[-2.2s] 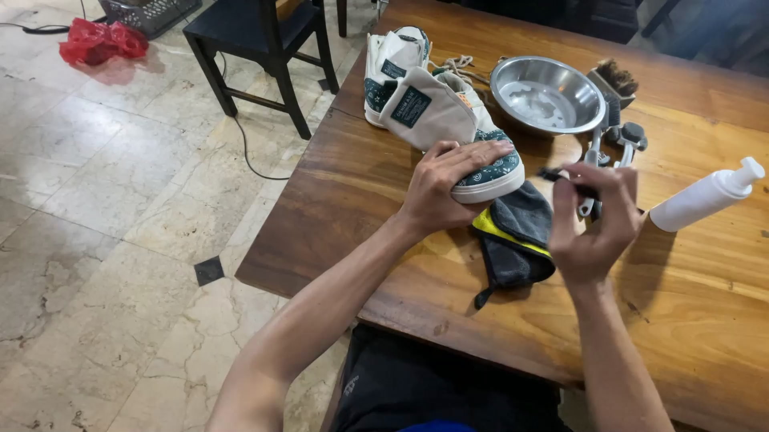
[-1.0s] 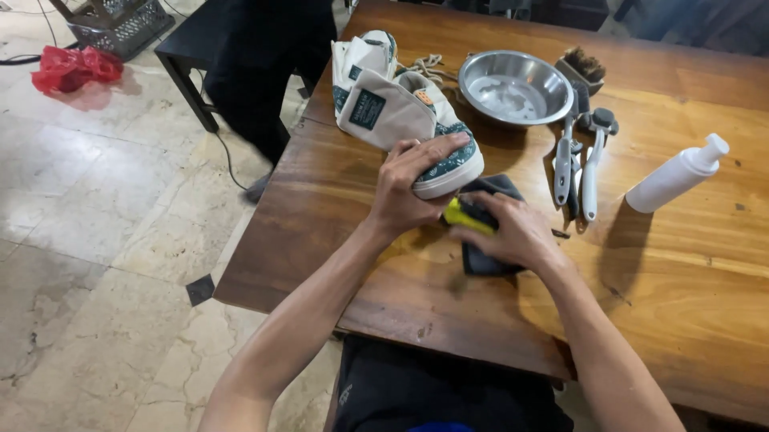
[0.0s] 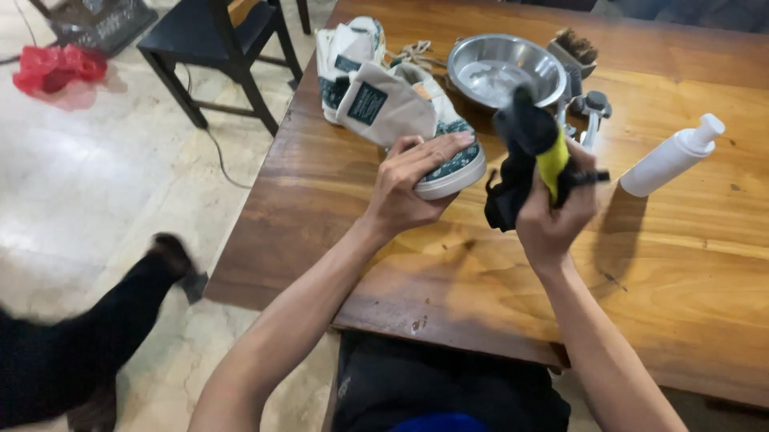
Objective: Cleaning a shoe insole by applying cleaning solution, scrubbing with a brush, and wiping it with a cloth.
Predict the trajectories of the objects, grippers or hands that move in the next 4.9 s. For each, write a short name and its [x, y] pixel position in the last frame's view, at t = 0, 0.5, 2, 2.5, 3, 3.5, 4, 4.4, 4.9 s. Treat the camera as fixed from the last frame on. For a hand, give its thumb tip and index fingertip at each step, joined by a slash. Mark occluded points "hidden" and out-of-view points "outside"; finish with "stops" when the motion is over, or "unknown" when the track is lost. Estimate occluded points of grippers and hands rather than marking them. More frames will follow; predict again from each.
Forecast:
white and green sneaker: [425, 126] [432, 127] [428, 121] [427, 122] [427, 125] [424, 125] [414, 123] [415, 124] [376, 117]
gray and yellow cloth: [526, 158] [511, 169] [462, 191] [461, 191] [491, 168] [491, 170] [472, 167] [509, 164] [468, 216]
thin black brush: [577, 179] [545, 171] [518, 203] [516, 203] hidden hidden hidden [549, 155] [496, 208]
left hand: [466, 183]/[470, 143] [469, 187]/[477, 149] [466, 182]/[466, 165] [466, 182]/[465, 163] [468, 190]/[465, 159] [467, 178]/[467, 138] [459, 182]/[452, 154] [465, 173]/[461, 134] [369, 112]/[355, 95]
right hand: [549, 169]/[558, 141] [527, 178]/[514, 152] [467, 225]/[446, 204] [466, 219]/[445, 203] [519, 177]/[494, 157] [504, 182]/[487, 154] [500, 177]/[476, 152] [532, 173]/[525, 138] [442, 230]/[464, 193]

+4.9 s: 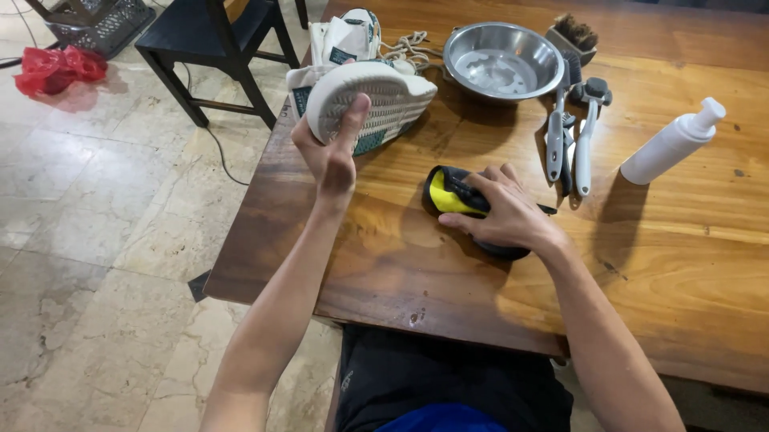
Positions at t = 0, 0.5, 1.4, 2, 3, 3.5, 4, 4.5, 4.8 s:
white and green sneaker: [370, 108] [380, 104] [386, 97] [384, 99] [385, 99] [405, 110] [389, 167] [392, 179] [400, 199]
gray and yellow cloth: [466, 206] [470, 210] [468, 204] [472, 201] [464, 204] [489, 192] [462, 154] [516, 191] [547, 172]
thin black brush: [495, 198] [504, 174] [509, 179] [541, 160] [510, 181] hidden hidden hidden [589, 157]
left hand: [362, 103]/[349, 87] [374, 111]/[358, 71] [367, 144]/[372, 88] [370, 148]/[373, 93] [378, 150]/[381, 92] [366, 169]/[399, 123] [370, 225]/[389, 168] [344, 241]/[358, 194] [328, 273]/[341, 223]
right hand: [440, 221]/[462, 184] [474, 166]/[470, 148] [463, 188]/[473, 151] [511, 141]/[508, 141] [457, 204]/[464, 151] [479, 191]/[482, 167] [453, 146]/[458, 127] [526, 187]/[525, 160] [558, 172]/[562, 145]

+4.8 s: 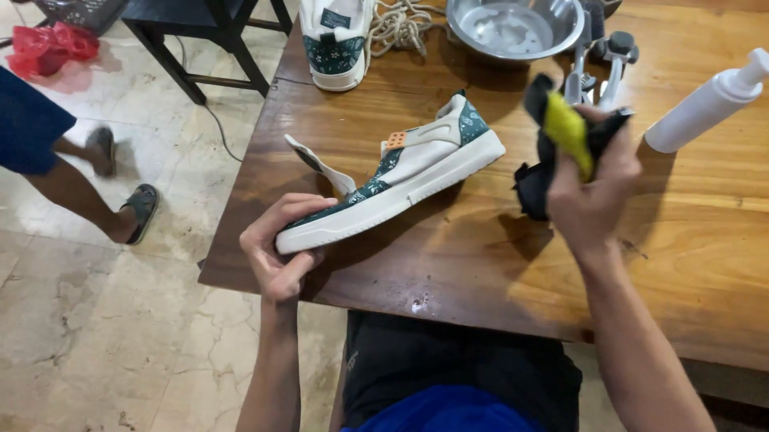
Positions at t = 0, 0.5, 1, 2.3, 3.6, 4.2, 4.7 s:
white and green sneaker: [394, 180] [386, 189] [371, 209] [383, 217] [378, 204] stops
gray and yellow cloth: [559, 144] [491, 145] [497, 165] [512, 181] [527, 184] stops
thin black brush: [607, 126] hidden hidden [531, 158] [591, 167] [552, 168] [551, 170]
left hand: [318, 262]/[330, 208] [332, 254]/[342, 218] [277, 282]/[296, 239] [435, 234]/[429, 173] [417, 216]/[399, 187] [420, 195]/[400, 190] [418, 197]/[401, 188]
right hand: [571, 144]/[576, 113] [506, 163]/[494, 134] [510, 170]/[500, 134] [510, 153]/[513, 132] [542, 144]/[541, 122] [497, 171]/[491, 157] [479, 182]/[485, 193]

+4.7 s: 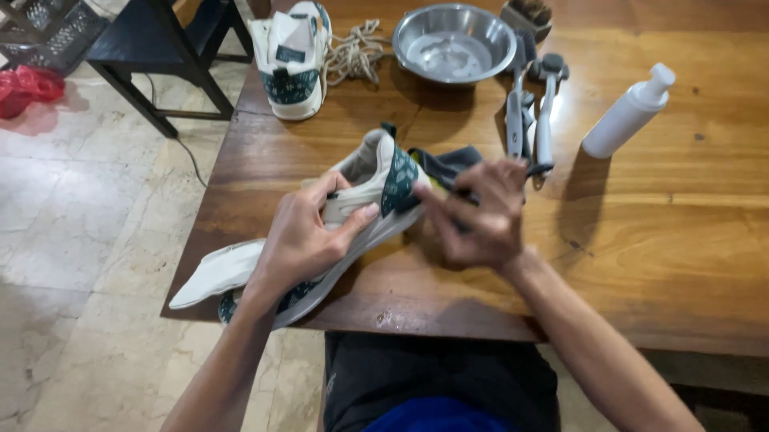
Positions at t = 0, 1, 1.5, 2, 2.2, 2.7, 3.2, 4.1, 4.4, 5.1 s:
gray and yellow cloth: [447, 174] [447, 174] [447, 174] [447, 174] [447, 174] [447, 174] [447, 174] [456, 189] [474, 172] [457, 185]
thin black brush: [487, 182] [532, 148] [528, 151] [509, 163] [477, 186] [485, 186] [496, 169] [494, 184] [502, 168] [471, 182]
left hand: [369, 215]/[353, 208] [391, 220]/[372, 215] [393, 221]/[372, 215] [388, 218]/[370, 215] [376, 219]/[353, 217] [364, 212]/[343, 208] [372, 220]/[356, 207] [351, 247]/[334, 244] [355, 236]/[335, 237] [355, 229]/[352, 222]
right hand: [424, 197]/[431, 207] [501, 135]/[496, 126] [497, 139]/[490, 130] [470, 161]/[469, 149] [437, 192]/[431, 181] [438, 201]/[444, 206] [453, 177]/[458, 182] [449, 201]/[457, 175] [475, 170]/[491, 156] [426, 182]/[432, 186]

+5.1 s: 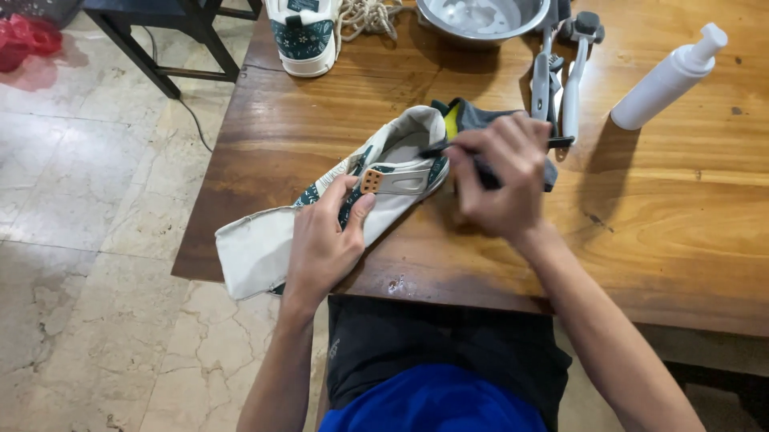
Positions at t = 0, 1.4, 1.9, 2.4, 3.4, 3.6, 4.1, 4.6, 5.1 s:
gray and yellow cloth: [483, 138] [483, 138] [483, 138] [483, 138] [483, 138] [485, 144] [488, 147] [498, 149] [498, 149]
thin black brush: [495, 146] [531, 141] [527, 136] [519, 139] [507, 159] [504, 156] [521, 134] [442, 122] [442, 129]
white insole: [400, 152] [383, 176] [385, 178] [387, 180] [394, 178] [400, 176] [397, 176] [389, 179] [387, 187]
left hand: [370, 194]/[366, 186] [397, 216]/[395, 213] [407, 213]/[387, 186] [408, 253]/[400, 222] [376, 215]/[376, 158] [382, 214]/[373, 169] [384, 211]/[372, 172] [386, 186]/[368, 163] [388, 182]/[371, 163]
right hand: [447, 145]/[453, 150] [466, 159]/[487, 130] [500, 138]/[503, 118] [510, 129]/[487, 119] [475, 166]/[490, 135] [484, 168]/[494, 140] [497, 138]/[514, 125] [413, 143]/[409, 127] [433, 156]/[416, 147]

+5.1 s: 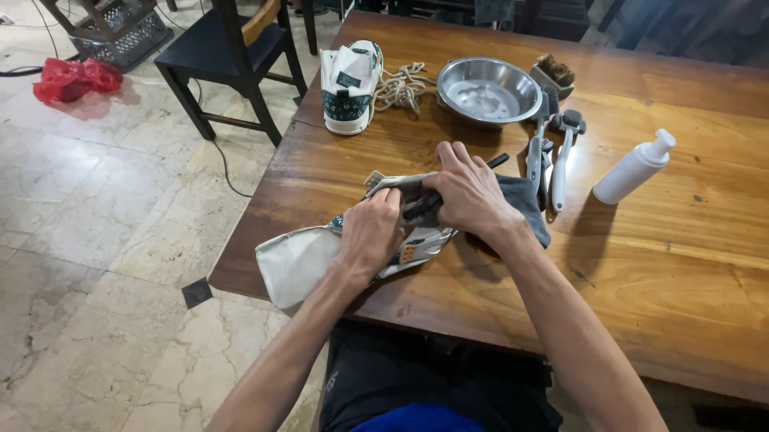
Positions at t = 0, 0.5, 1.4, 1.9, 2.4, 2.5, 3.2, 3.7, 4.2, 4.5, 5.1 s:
white and green sneaker: [370, 233] [372, 232] [391, 243] [382, 246] [360, 236] [359, 238] [352, 234] [332, 202] [204, 173] [229, 180] [351, 181]
thin black brush: [457, 187] [459, 205] [496, 191] [711, 187] [493, 273] [495, 287] [476, 243] [391, 253] [387, 229] [478, 245] [499, 242]
white insole: [415, 222] [419, 224] [437, 212] [558, 133] [439, 194] [408, 193] stops
left hand: [407, 225]/[395, 208] [414, 240]/[400, 205] [414, 246]/[382, 179] [363, 296]/[392, 191] [345, 293]/[369, 211] [349, 298]/[367, 227] [396, 333]/[380, 287] [353, 319]/[361, 315] [258, 254]/[185, 162] [184, 205]/[186, 164] [331, 264]/[280, 173]
right hand: [447, 208]/[433, 199] [457, 221]/[443, 205] [444, 180]/[440, 171] [643, 154]/[659, 128] [458, 267]/[466, 237] [456, 291]/[450, 244] [476, 250]/[458, 216] [384, 225]/[387, 214] [352, 227]/[348, 181] [443, 223]/[442, 210] [492, 241]/[487, 234]

